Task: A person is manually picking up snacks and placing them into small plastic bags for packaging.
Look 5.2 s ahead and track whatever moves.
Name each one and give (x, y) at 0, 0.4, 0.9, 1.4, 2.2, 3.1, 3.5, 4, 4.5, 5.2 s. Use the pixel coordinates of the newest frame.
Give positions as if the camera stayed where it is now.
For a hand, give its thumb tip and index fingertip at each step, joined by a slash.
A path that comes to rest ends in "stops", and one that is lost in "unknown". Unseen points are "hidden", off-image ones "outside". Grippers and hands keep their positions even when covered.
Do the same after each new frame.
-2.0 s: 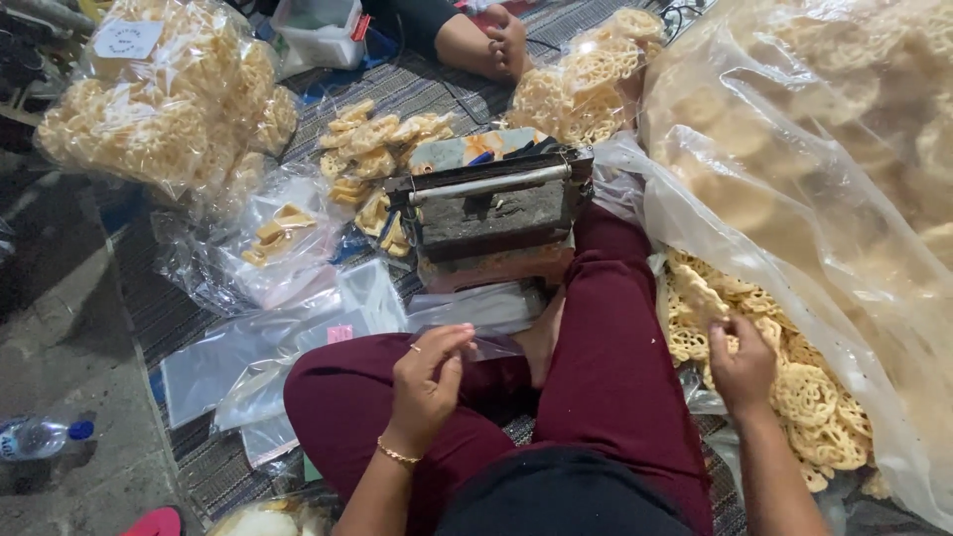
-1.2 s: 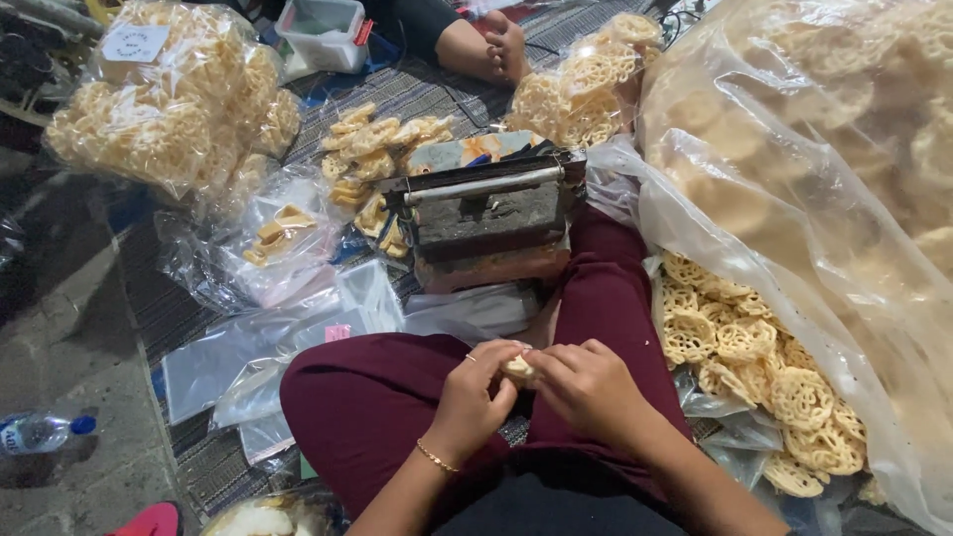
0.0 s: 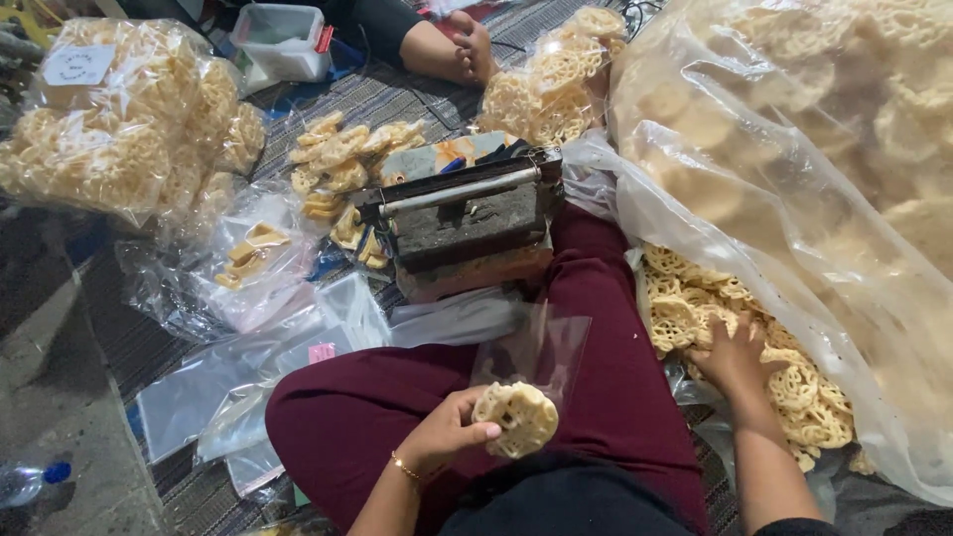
small clear plastic bag: (527, 380) (500, 364) (493, 345) (485, 327) (586, 345) (561, 409) (562, 398) (560, 397) (564, 385) (588, 376)
round lattice cracker: (517, 418) (500, 399) (496, 387) (485, 367) (548, 368) (555, 427) (549, 426) (548, 424) (549, 415) (582, 421)
round lattice cracker: hidden hidden hidden (756, 360) (679, 295) (597, 364) (581, 365) (576, 362) (576, 361) (597, 364)
left hand: (504, 431)/(518, 410) (489, 416)/(502, 379) (487, 404)/(493, 366) (478, 385)/(479, 347) (530, 393)/(551, 347) (589, 379)/(593, 356) (585, 370)/(579, 354) (580, 366)/(575, 353) (567, 352)/(573, 333) (574, 423)/(581, 392)
right hand: (684, 349)/(717, 315) (699, 358)/(728, 318) (745, 345)/(757, 329) (764, 368)/(770, 347) (692, 307)/(711, 278) (613, 370)/(616, 344) (593, 369)/(606, 350) (598, 370)/(603, 355) (661, 352)/(673, 307) (614, 347)/(617, 336)

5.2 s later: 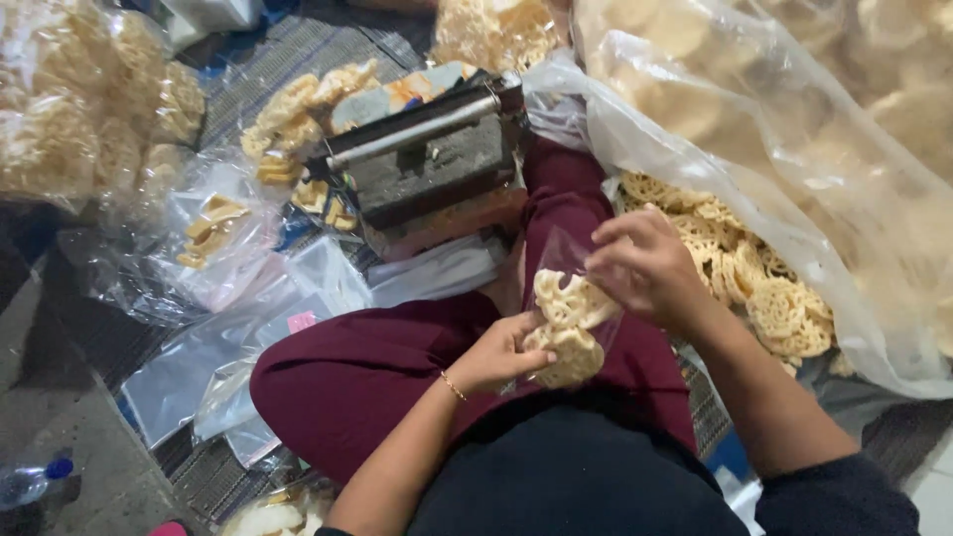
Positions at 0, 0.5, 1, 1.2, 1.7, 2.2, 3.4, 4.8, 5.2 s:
small clear plastic bag: (566, 313) (561, 337) (547, 351) (552, 347) (557, 348) (561, 345) (555, 298) (546, 330) (531, 313)
round lattice cracker: (564, 357) (556, 371) (541, 388) (544, 383) (547, 384) (544, 390) (523, 335) hidden hidden
round lattice cracker: (575, 299) (574, 314) (561, 330) (560, 327) (565, 345) (568, 344) (551, 308) hidden hidden
round lattice cracker: hidden hidden hidden hidden hidden hidden (647, 208) (552, 323) (529, 311)
left hand: (556, 360)/(561, 329) (554, 346)/(563, 331) (551, 331)/(560, 306) (551, 317)/(575, 300) (548, 288)/(569, 278) (562, 357)/(561, 295) (533, 341)/(523, 263) (547, 319)/(551, 279) (519, 314)/(520, 259)
right hand: (590, 280)/(591, 269) (586, 301)/(581, 298) (564, 317)/(564, 310) (558, 315)/(559, 303) (566, 338)/(552, 327) (608, 312)/(618, 319) (674, 212)/(680, 202) (554, 269)/(549, 272) (603, 241)/(583, 211)

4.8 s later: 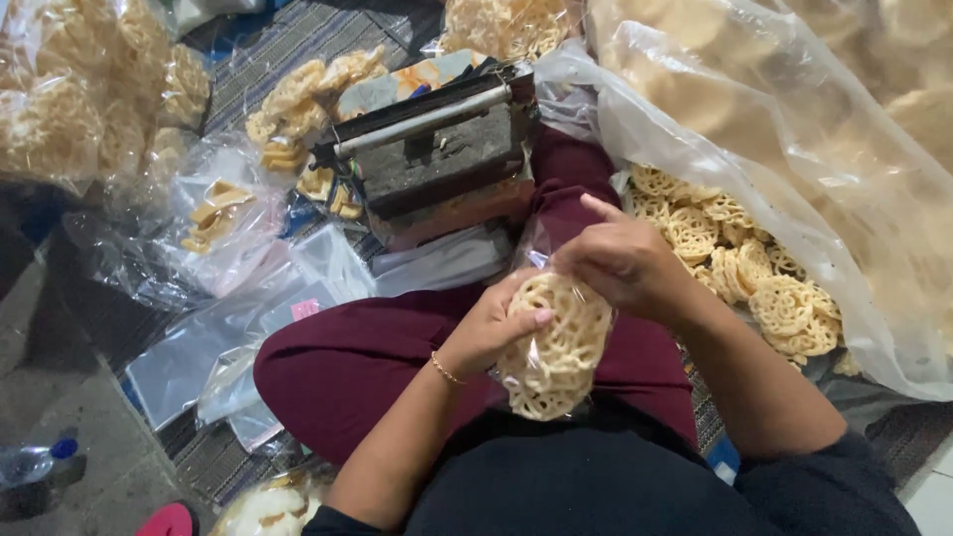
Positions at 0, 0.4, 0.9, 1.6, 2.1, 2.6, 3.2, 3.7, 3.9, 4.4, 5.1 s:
small clear plastic bag: (554, 328) (542, 311) (529, 281) (503, 261) (463, 200) (463, 213) (478, 316) (467, 313) (461, 314) outside outside
small clear plastic bag: hidden hidden hidden hidden hidden hidden hidden hidden hidden (447, 264) (575, 339)
round lattice cracker: (560, 320) (538, 308) (522, 289) (495, 260) (449, 184) (450, 194) (473, 308) (464, 304) (459, 306) hidden hidden
left hand: (555, 316)/(560, 276) (528, 310)/(529, 254) (480, 248)/(496, 248) (450, 245)/(450, 236) (392, 159)/(399, 168) (392, 167)/(399, 170) (415, 270)/(425, 269) (449, 281)/(443, 263) (437, 288)/(425, 257) (484, 301)/(475, 279) (560, 349)/(566, 349)
right hand: (564, 266)/(559, 269) (616, 239)/(596, 207) (589, 239)/(589, 252) (547, 243)/(535, 235) (480, 124)/(483, 128) (486, 134)/(486, 133) (545, 237)/(533, 248) (478, 353)/(477, 304) (478, 349)/(464, 313) (542, 250)/(553, 165) (700, 263)/(745, 244)

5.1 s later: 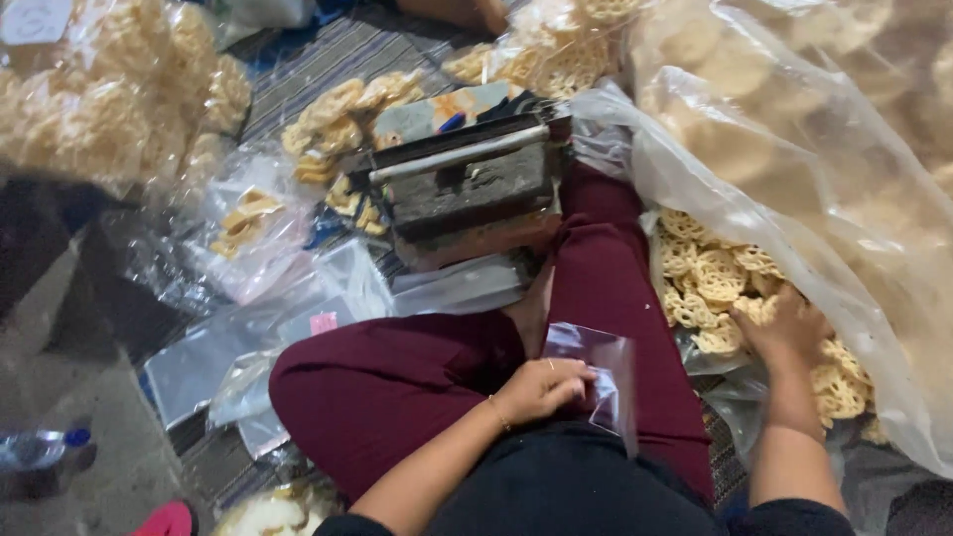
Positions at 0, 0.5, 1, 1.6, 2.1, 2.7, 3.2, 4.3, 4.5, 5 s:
small clear plastic bag: (593, 380) (581, 365) (552, 370) (529, 375) (528, 367) (558, 377) (575, 319) (555, 355) (555, 370) (546, 369)
round lattice cracker: hidden (785, 332) (724, 296) (589, 330) (542, 344) (554, 347) (563, 349) (547, 377) (551, 392) hidden
round lattice cracker: hidden hidden hidden hidden hidden hidden (712, 272) (558, 352) (555, 374) (535, 390)
left hand: (577, 389)/(583, 389) (536, 358)/(532, 329) (522, 323)/(513, 290) (512, 338)/(520, 331) (531, 350)/(536, 322) (570, 397)/(574, 317) (548, 362)/(550, 329) (547, 379)/(545, 327) (550, 376)/(545, 350) (528, 385)/(535, 355)
right hand: (727, 311)/(775, 295) (797, 371)/(811, 330) (736, 296)/(756, 256) (602, 347)/(614, 284) (551, 365)/(547, 339) (563, 381)/(554, 368) (696, 284)/(723, 256) (564, 325)/(557, 321) (560, 327)/(554, 331) (765, 280)/(765, 286)

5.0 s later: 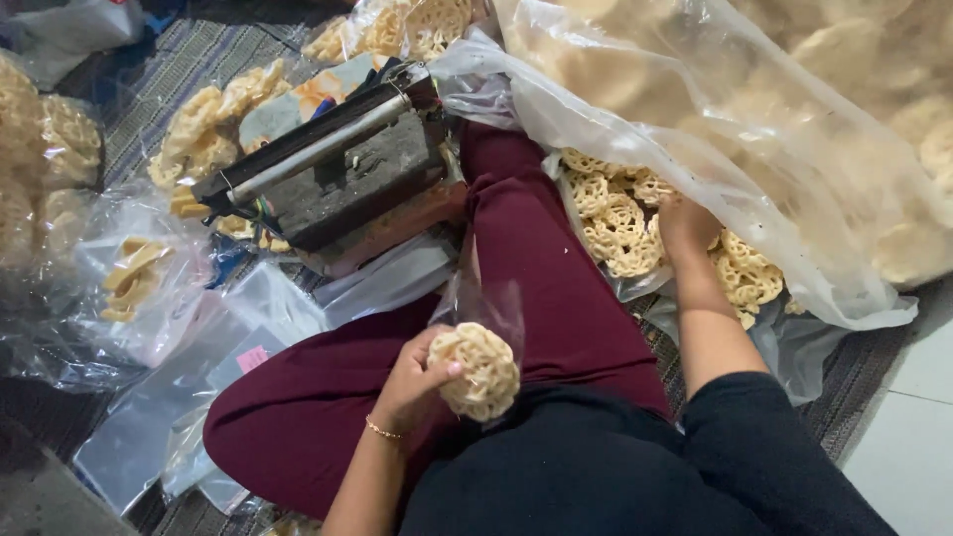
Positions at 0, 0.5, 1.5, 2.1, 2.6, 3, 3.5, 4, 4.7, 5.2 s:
small clear plastic bag: (479, 345) (462, 331) (466, 326) (460, 322) (477, 297) (487, 302) (480, 306) (487, 304) (482, 344) (483, 354)
round lattice cracker: (474, 369) (461, 353) (466, 348) (459, 344) (461, 311) (481, 321) (481, 329) (481, 329) (479, 370) (479, 374)
round lattice cracker: hidden hidden (630, 219) (623, 206) (564, 227) (483, 271) (483, 275) (498, 269) (487, 302) (486, 318)
left hand: (464, 367)/(467, 335) (451, 348)/(448, 316) (455, 342)/(454, 314) (450, 338)/(447, 308) (470, 340)/(451, 277) (486, 345)/(475, 279) (484, 341)/(470, 276) (488, 337)/(474, 274) (457, 307)/(462, 263) (473, 315)/(466, 267)
right hand: (670, 197)/(673, 201) (637, 229)/(652, 194) (616, 238)/(626, 224) (626, 221)/(634, 200) (574, 240)/(554, 222) (504, 263)/(481, 257) (490, 268)/(489, 247) (508, 260)/(507, 246) (502, 292)/(501, 279) (499, 305)/(489, 290)

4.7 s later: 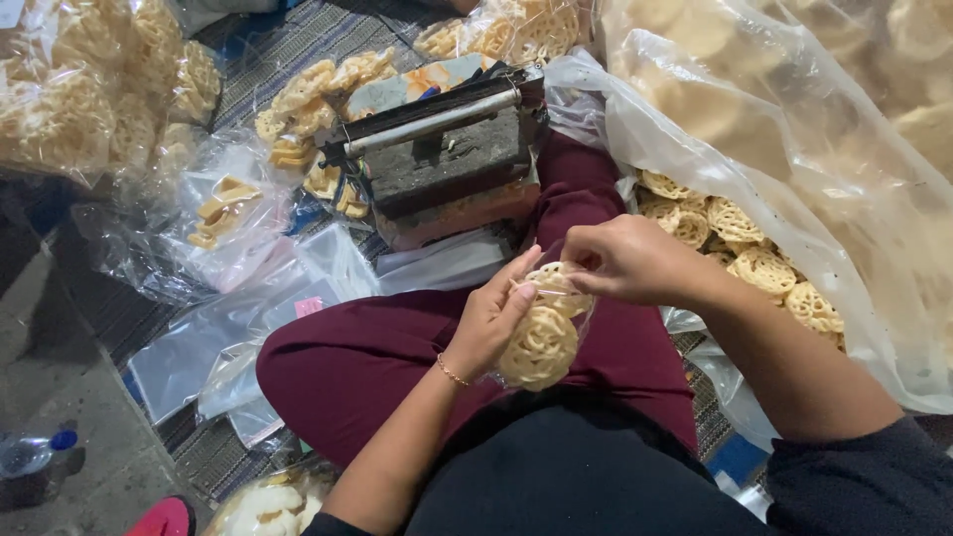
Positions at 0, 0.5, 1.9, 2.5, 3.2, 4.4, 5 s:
small clear plastic bag: (543, 325) (540, 336) (543, 316) (536, 272) (512, 274) (470, 200) (471, 254)
round lattice cracker: (538, 347) (532, 353) (534, 344) (529, 295) (508, 292) (477, 223) (476, 263)
round lattice cracker: (557, 287) (550, 303) (554, 290) (540, 272) (515, 274) (468, 172) (470, 216)
left hand: (530, 284)/(541, 246) (540, 298)/(540, 254) (551, 311)/(558, 259) (485, 260)/(506, 234) (457, 262)/(466, 242) (411, 164)/(412, 172) (462, 232)/(462, 232)
right hand: (572, 281)/(573, 270) (566, 292)/(559, 278) (567, 274)/(564, 274) (595, 234)/(582, 236) (575, 267)/(570, 254) (492, 124)/(495, 123) (470, 230)/(463, 224)

